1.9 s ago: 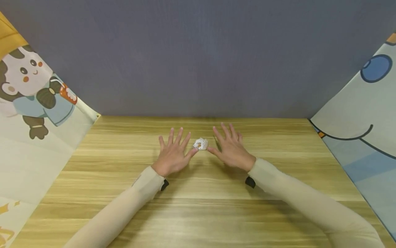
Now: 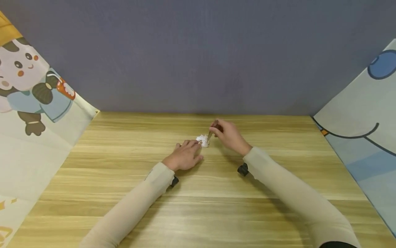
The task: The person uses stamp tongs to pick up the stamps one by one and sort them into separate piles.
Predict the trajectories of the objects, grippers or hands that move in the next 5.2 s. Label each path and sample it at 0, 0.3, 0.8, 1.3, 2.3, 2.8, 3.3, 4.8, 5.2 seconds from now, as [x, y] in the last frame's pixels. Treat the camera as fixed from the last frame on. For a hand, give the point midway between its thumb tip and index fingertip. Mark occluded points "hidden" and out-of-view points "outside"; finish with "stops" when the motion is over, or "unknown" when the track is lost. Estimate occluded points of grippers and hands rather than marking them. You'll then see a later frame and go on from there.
metal stamp tongs: [213, 132] [212, 129] [211, 126] [208, 129] [237, 116] [243, 122] [244, 123] [210, 128] [210, 128]
white stamp with brown picture: [202, 141] [202, 141] [202, 141] [200, 144] [225, 132] [234, 136] stops
right hand: [212, 129] [210, 129] [207, 127] [207, 130] [234, 118] [242, 125] [241, 126] [208, 129] [207, 129]

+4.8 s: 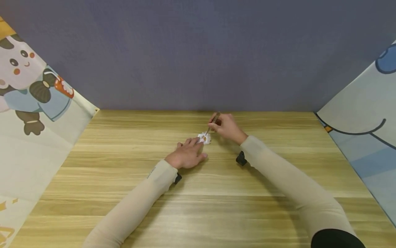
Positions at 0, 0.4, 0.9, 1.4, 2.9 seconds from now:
metal stamp tongs: [212, 124] [212, 123] [213, 122] [235, 111] [252, 115]
white stamp with red picture: [204, 138] [204, 138] [205, 136] [223, 125] [238, 131]
right hand: [210, 125] [209, 125] [210, 123] [231, 111] [247, 115]

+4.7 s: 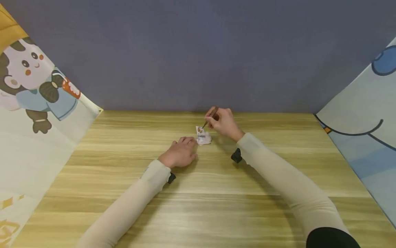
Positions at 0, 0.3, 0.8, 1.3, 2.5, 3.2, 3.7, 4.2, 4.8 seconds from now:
metal stamp tongs: [209, 118] [199, 114] [177, 117] [170, 122] [216, 122] [215, 124] [223, 115] [224, 114] [202, 110]
white stamp with brown figure: [200, 130] [189, 128] [168, 131] [165, 133] stops
pale lilac stamp: hidden hidden hidden hidden [206, 138] [207, 137] [211, 129] [212, 128] [193, 126]
left hand: [199, 148] [186, 143] [172, 141] [171, 145] [204, 147] [207, 149] [207, 149] [206, 148] [188, 141]
right hand: [206, 118] [196, 114] [176, 117] [169, 122] [214, 122] [212, 122] [220, 115] [220, 114] [199, 111]

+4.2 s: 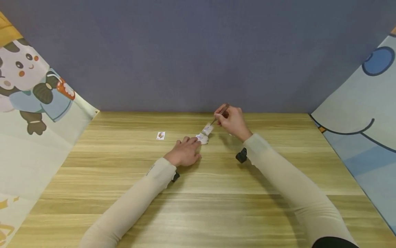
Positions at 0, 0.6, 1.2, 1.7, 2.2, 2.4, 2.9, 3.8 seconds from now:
metal stamp tongs: [219, 115] [198, 111] [176, 116] [173, 121] [173, 121] [171, 118] [168, 116] [170, 109]
white stamp with brown figure: [161, 136] [161, 136] [161, 136] [161, 136] [161, 136] [161, 136] [162, 133] [162, 122]
pale lilac stamp: [207, 129] [189, 127] [173, 131] [170, 134] stops
left hand: [202, 149] [184, 142] [172, 140] [172, 144] [172, 145] [169, 144] [165, 143] [164, 145]
right hand: [216, 114] [195, 111] [174, 117] [170, 122] [170, 122] [169, 119] [165, 118] [167, 108]

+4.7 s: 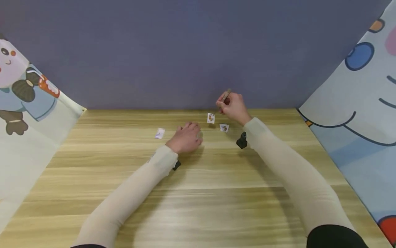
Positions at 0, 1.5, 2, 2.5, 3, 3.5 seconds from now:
metal stamp tongs: hidden [231, 113] [207, 122] [205, 121] [208, 115] [212, 112]
pale lilac stamp: hidden hidden [192, 135] [193, 132] [195, 126] [198, 123]

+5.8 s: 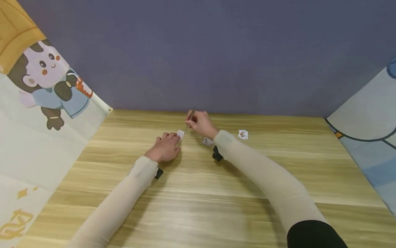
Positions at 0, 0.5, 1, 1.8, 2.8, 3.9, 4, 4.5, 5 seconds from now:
metal stamp tongs: [189, 122] [215, 119] [226, 127] [224, 126] [208, 119] [186, 123] [186, 124] [187, 125] [195, 121]
pale lilac stamp: hidden [211, 141] [211, 141] [212, 138] [195, 130] [179, 138] [179, 139] [181, 136] [181, 136]
left hand: [183, 143] [199, 142] [208, 147] [211, 151] [188, 138] [175, 140] [176, 142] [177, 144] [182, 140]
right hand: [187, 122] [212, 120] [224, 128] [222, 127] [205, 119] [183, 123] [183, 124] [185, 126] [193, 121]

